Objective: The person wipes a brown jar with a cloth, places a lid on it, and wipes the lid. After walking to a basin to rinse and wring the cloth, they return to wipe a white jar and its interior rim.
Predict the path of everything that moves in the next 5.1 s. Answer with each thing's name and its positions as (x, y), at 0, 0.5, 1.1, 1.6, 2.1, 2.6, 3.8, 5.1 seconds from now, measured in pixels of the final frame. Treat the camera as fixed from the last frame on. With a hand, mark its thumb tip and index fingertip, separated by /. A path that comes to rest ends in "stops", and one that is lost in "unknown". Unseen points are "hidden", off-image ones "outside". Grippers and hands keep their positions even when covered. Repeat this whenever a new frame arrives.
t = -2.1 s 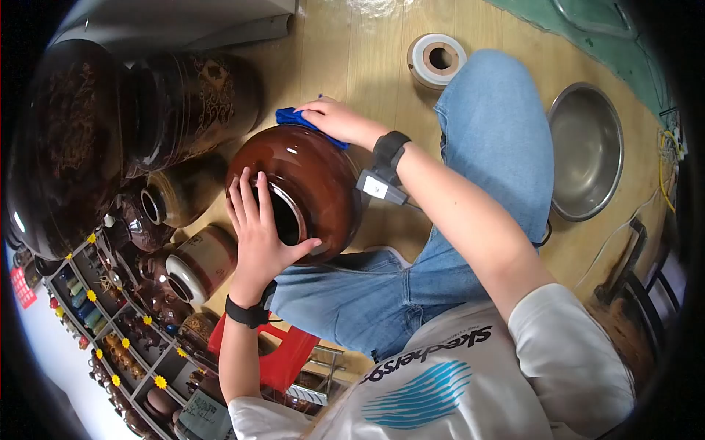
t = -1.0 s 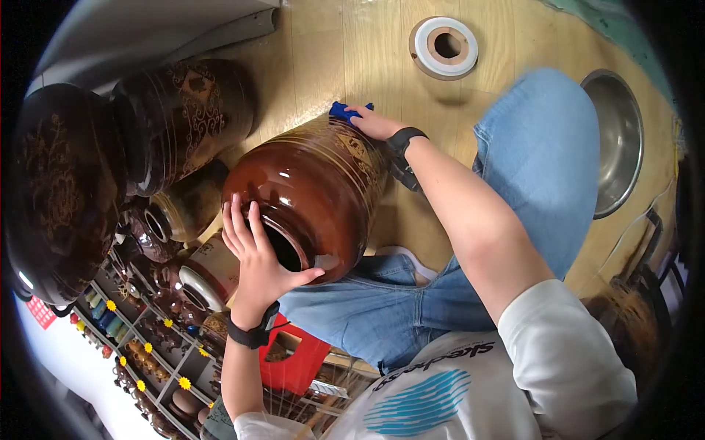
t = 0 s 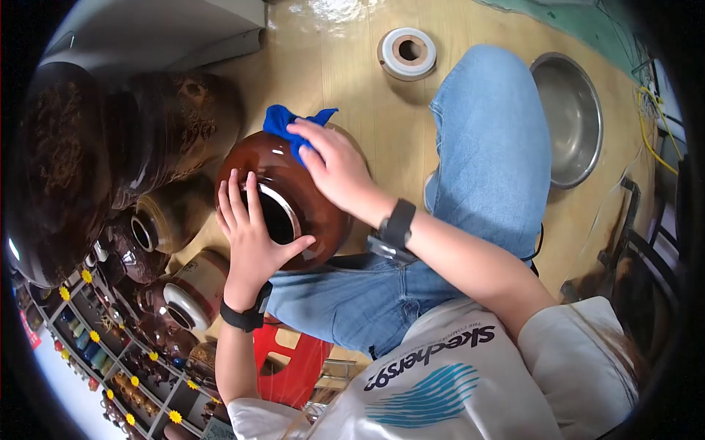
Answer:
brown glazed jar: (289, 198) (295, 193) (298, 189) (293, 212) (313, 211) (332, 201) (251, 310) (293, 267)
blue cloth: (292, 125) (332, 123) (357, 143) (341, 161) (361, 138) (377, 171) (370, 230) (355, 258)
left hand: (312, 237)/(249, 174) (313, 235)/(250, 172) (312, 237)/(248, 171) (307, 236)/(254, 176) (307, 251)/(272, 182) (315, 251)/(282, 176) (235, 312)/(228, 299) (344, 275)/(342, 262)
right hand: (305, 149)/(296, 127) (335, 127)/(330, 119) (356, 142)/(355, 135) (343, 163)/(332, 143) (364, 148)/(360, 134) (377, 170)/(384, 163) (364, 224)/(361, 228) (267, 258)/(236, 259)

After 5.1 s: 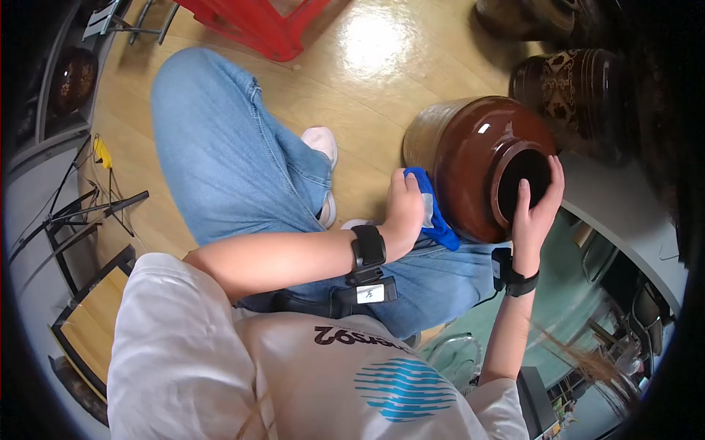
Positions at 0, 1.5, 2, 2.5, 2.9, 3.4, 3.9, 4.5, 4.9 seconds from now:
brown glazed jar: (483, 165) (485, 167) (495, 161) (506, 160) (506, 162) (507, 163) (502, 162) (497, 158) (504, 159)
blue cloth: (430, 207) (431, 180) (433, 141) (482, 93) (530, 107) (545, 123) (499, 91) (430, 111) (414, 123)
left hand: (407, 172)/(417, 174) (433, 185)/(417, 154) (441, 148)/(431, 121) (489, 94)/(485, 91) (537, 110)/(527, 110) (544, 124)/(535, 120) (502, 90)/(495, 93) (430, 104)/(433, 102) (421, 105)/(426, 109)

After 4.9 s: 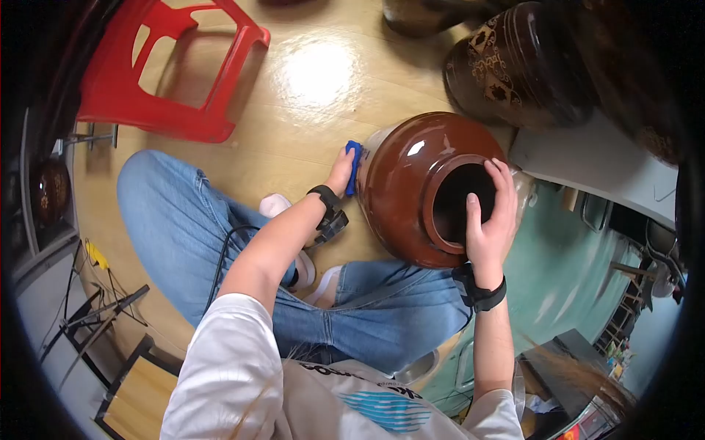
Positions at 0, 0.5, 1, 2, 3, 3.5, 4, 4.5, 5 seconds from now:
brown glazed jar: (432, 189) (453, 188) (457, 148) (458, 114) (494, 170) (486, 182) (493, 189) (496, 191) (489, 184)
blue cloth: (352, 165) (402, 117) (422, 114) (404, 122) (500, 131) (493, 134) (505, 188) (489, 141) (463, 135)
left hand: (353, 146)/(361, 146) (403, 109)/(414, 112) (431, 107)/(431, 118) (427, 114)/(426, 128) (501, 129)/(511, 135) (509, 135)/(501, 144) (518, 200)/(502, 198) (499, 138)/(490, 149) (474, 131)/(466, 141)
right hand: (476, 196)/(491, 165) (479, 192)/(499, 163) (479, 171)/(487, 141) (474, 171)/(487, 145) (492, 225)/(525, 205) (501, 231)/(511, 219) stops

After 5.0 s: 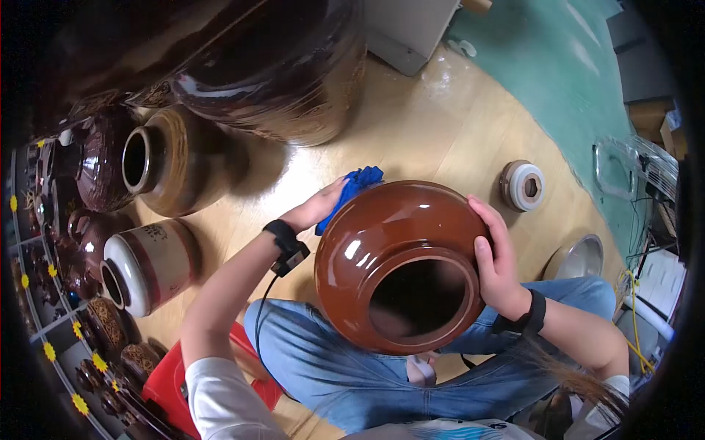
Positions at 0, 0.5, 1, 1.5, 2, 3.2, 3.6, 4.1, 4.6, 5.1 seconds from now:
brown glazed jar: (402, 266) (401, 268) (419, 277) (446, 265) (454, 250) (428, 228) (423, 229) (427, 242) (435, 238) (433, 248)
blue cloth: (352, 189) (348, 192) (377, 180) (457, 160) (479, 177) (428, 175) (400, 172) (436, 165) (496, 191) (478, 223)
left hand: (349, 180)/(364, 177) (341, 187)/(353, 186) (379, 167)/(395, 174) (459, 125)/(455, 129) (390, 223)/(377, 172) (395, 215)/(370, 185) (395, 214)/(373, 184) (390, 218)/(351, 165) (399, 213)/(373, 164) (398, 214)/(377, 178)
right hand: (477, 240)/(474, 204) (477, 239)/(474, 204) (479, 239)/(478, 207) (465, 153)/(436, 114) (481, 193)/(454, 179) (418, 174)/(410, 179) (395, 175)/(385, 180) (444, 178)/(419, 180) (495, 192)/(478, 193) (470, 215)/(461, 213)

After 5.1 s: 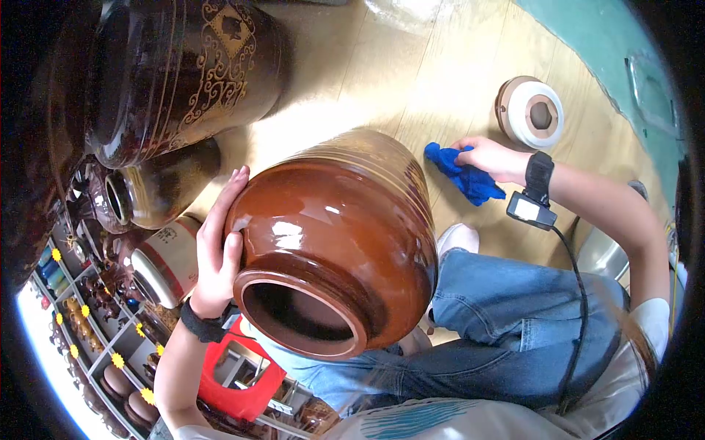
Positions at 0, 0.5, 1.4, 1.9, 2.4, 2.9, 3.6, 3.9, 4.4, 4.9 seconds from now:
brown glazed jar: (334, 246) (333, 246) (329, 258) (292, 308) (227, 423) stops
brown jar lid with white underside: (530, 112) (530, 112) (523, 106) (580, 111) (283, 341) (260, 336) (337, 293) (341, 285) (340, 292) (336, 287)
left hand: (238, 232)/(242, 177) (236, 232)/(241, 181) (234, 231)/(239, 185) (228, 248)/(227, 202) (136, 374)/(171, 337) (162, 421)/(175, 381) (240, 424)/(197, 351) (251, 399)/(202, 330) (245, 406)/(205, 333) (232, 401)/(209, 329)
right hand: (454, 163)/(444, 159) (480, 119)/(467, 111) (524, 130)/(523, 72) unknown

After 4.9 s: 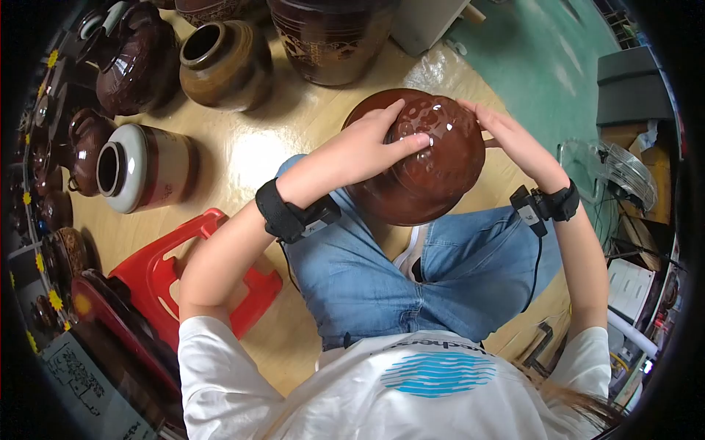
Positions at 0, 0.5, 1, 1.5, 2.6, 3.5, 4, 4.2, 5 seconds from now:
left hand: (423, 142)/(399, 109) (417, 110)/(398, 103) (419, 113)/(403, 101) (416, 112)/(407, 98) (413, 113)/(412, 100) (410, 117)/(408, 105) (411, 119)/(407, 106) (410, 118)/(408, 107) (375, 112)/(383, 102)
right hand: (473, 114)/(459, 109) (451, 95)/(437, 108) (449, 96)/(436, 114) (446, 96)/(436, 117) (443, 96)/(434, 114) (442, 100)/(437, 113) (446, 100)/(439, 113) (446, 101)/(439, 112) (446, 181)/(428, 154)

